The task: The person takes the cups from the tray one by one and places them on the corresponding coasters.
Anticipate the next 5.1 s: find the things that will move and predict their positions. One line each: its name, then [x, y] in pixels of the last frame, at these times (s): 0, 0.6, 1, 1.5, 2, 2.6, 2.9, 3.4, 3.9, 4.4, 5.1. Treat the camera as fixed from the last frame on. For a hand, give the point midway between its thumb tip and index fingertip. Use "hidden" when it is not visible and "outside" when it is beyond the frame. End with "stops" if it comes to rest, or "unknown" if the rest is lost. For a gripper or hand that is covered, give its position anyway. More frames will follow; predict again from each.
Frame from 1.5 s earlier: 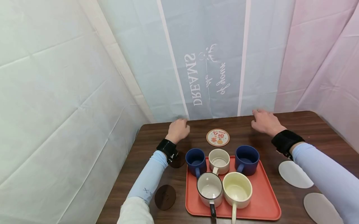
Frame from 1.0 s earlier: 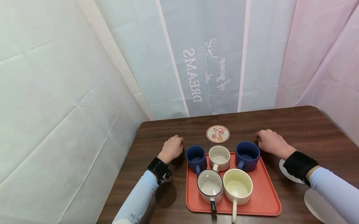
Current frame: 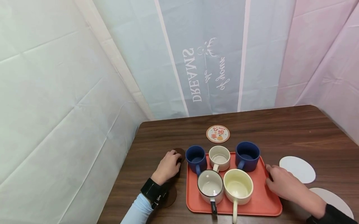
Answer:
small dark brown coaster: [177, 156] [176, 155] [173, 152] [171, 148] [168, 144] [166, 140] stops
left hand: [183, 162] [182, 163] [179, 161] [177, 158] [174, 154] [172, 149] stops
right hand: [271, 174] [273, 182] [273, 182] stops

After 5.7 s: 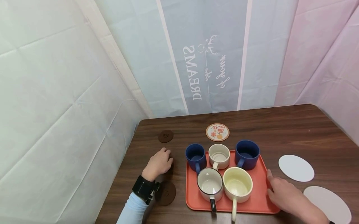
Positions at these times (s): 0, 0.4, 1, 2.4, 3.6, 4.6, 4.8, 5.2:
dark brown round coaster: [165, 194] [166, 193] [166, 192] [169, 179] [171, 168] [174, 161] [174, 160] [177, 154]
left hand: [173, 157] [173, 176] [173, 197] [175, 194] [175, 182] [179, 177] [179, 174] [181, 170]

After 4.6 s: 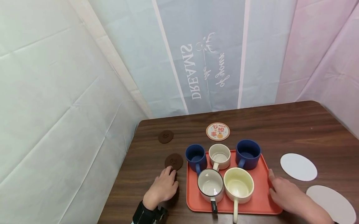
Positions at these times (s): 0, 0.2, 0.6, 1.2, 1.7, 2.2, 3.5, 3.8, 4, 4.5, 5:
dark brown round coaster: [174, 162] [175, 160] [177, 155] [182, 145] [184, 139] [185, 136] stops
left hand: [179, 178] [179, 175] [182, 171] [187, 159] [190, 152] [191, 149] [193, 147] [192, 146] [186, 153] [187, 179] [188, 183]

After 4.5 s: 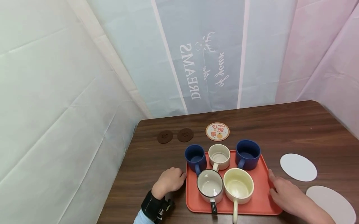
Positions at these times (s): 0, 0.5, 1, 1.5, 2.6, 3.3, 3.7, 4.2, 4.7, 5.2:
white round coaster: [298, 167] [298, 167] [298, 167] [297, 167] [290, 162] [288, 161] [283, 157] [279, 155] [274, 150] [268, 146]

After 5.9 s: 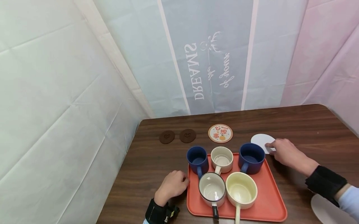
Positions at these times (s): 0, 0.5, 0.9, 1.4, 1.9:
white round coaster: [264, 144] [260, 140] [257, 138] [254, 135] [251, 132]
right hand: [274, 151] [269, 147] [265, 145] [262, 141] [260, 139]

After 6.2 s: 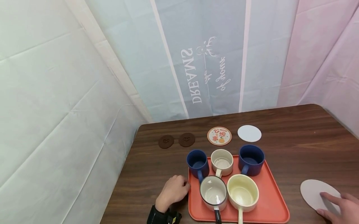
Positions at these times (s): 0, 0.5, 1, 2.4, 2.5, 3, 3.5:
light grey round coaster: hidden hidden [312, 186] [301, 172] [300, 171] [296, 167] [294, 162]

